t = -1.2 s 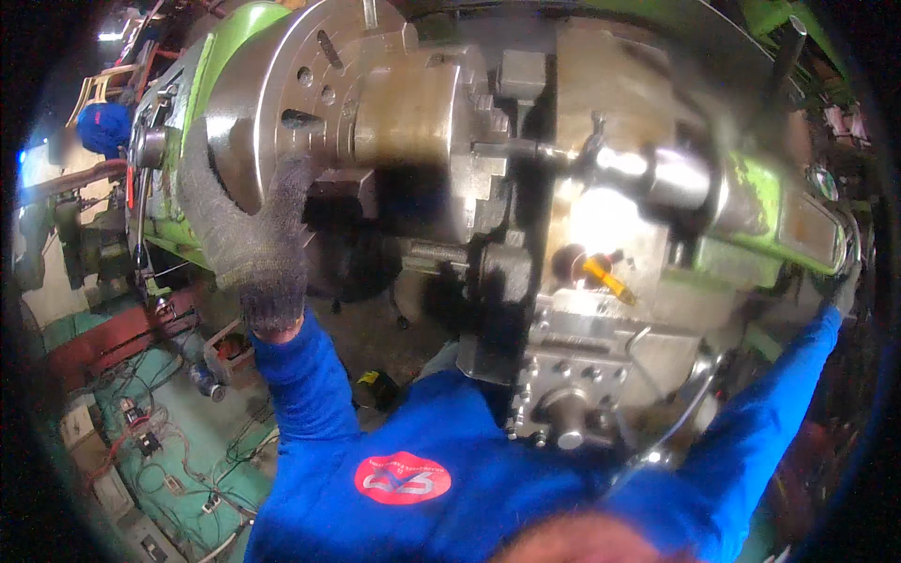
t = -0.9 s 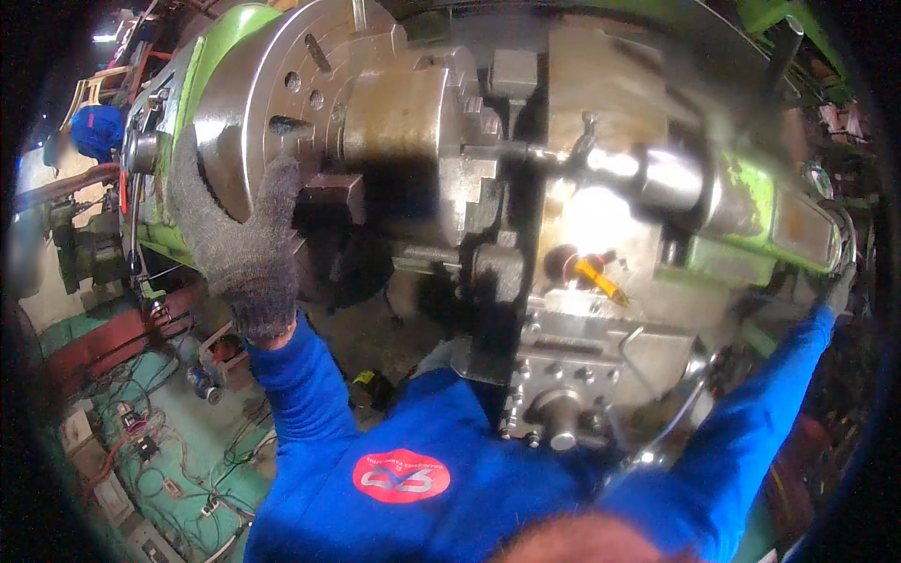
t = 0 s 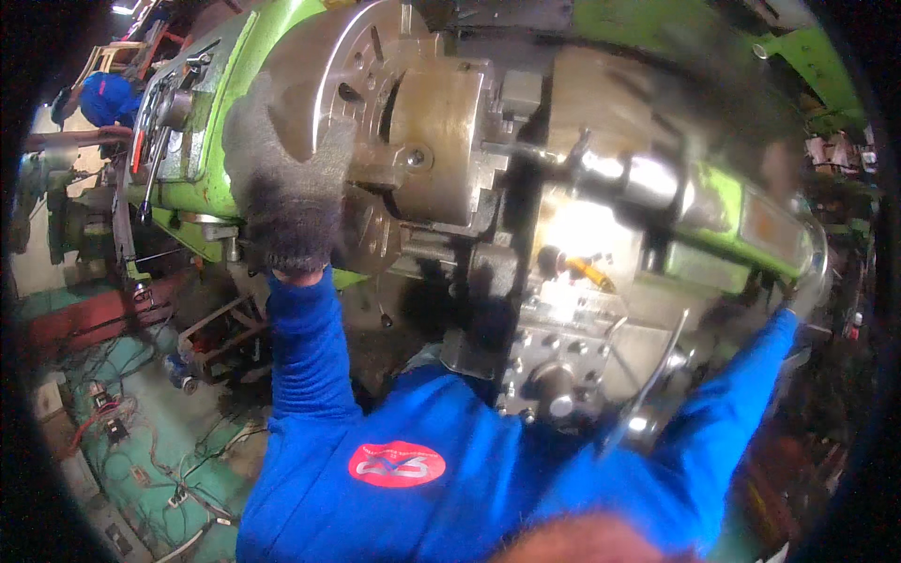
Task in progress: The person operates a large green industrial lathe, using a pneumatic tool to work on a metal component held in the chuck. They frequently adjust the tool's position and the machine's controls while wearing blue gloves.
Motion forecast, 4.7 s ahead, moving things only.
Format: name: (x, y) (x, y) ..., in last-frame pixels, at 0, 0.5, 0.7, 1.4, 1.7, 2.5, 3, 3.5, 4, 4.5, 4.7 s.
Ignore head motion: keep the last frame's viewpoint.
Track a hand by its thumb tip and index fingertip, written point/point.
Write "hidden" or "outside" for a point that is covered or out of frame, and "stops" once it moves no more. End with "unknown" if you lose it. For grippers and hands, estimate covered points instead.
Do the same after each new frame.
large steel lathe chuck: (377, 127) (414, 112) (405, 116) (388, 114) (388, 114) (388, 114) (421, 130) (383, 128) (375, 148) (382, 144) (397, 146)
left hand: (344, 125)/(276, 79) (341, 111)/(266, 77) (313, 152)/(248, 123) (475, 359)/(482, 338) (496, 404)/(500, 382) (332, 312)/(316, 285) (371, 55)/(319, 5) (371, 68)/(338, 31) (367, 52)/(345, 23) (364, 56)/(340, 48) (361, 59)/(311, 36)
right hand: (817, 269)/(810, 270) (681, 410)/(676, 414) (609, 418)/(611, 424) (622, 413)/(635, 406) (626, 337)/(631, 332) (681, 311)/(680, 308) (749, 313)/(741, 309) (675, 186)/(670, 170) (598, 159)/(603, 145) (587, 168)/(594, 150) (593, 162)/(603, 148)

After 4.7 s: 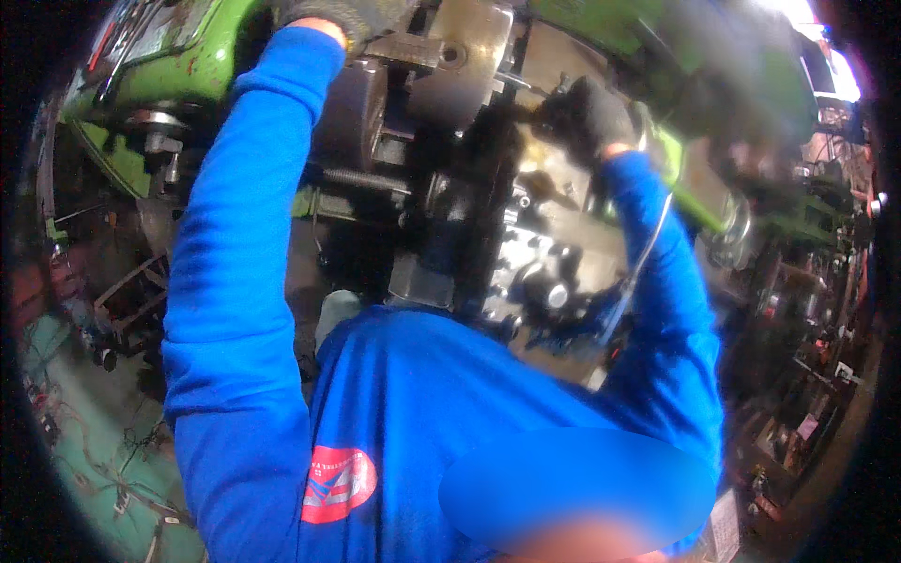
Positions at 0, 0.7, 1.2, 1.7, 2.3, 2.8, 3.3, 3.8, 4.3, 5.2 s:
large steel lathe chuck: (394, 59) (413, 58) (419, 60) (406, 56) (413, 63) (401, 75) (391, 73) (389, 63) (378, 59) (363, 39)
small red cup with yellow brush: (533, 184) (533, 184) (533, 184) hidden hidden (539, 172) (545, 193) (556, 203) (604, 209) (646, 270)
right hand: (562, 107)/(571, 98) (552, 119)/(561, 110) (564, 106)/(567, 101) (576, 124)/(582, 115) (626, 115)/(614, 112) (546, 190)/(543, 165) (568, 193)/(567, 186) (563, 205)/(571, 195) (604, 217)/(623, 205) (639, 278)/(656, 270)

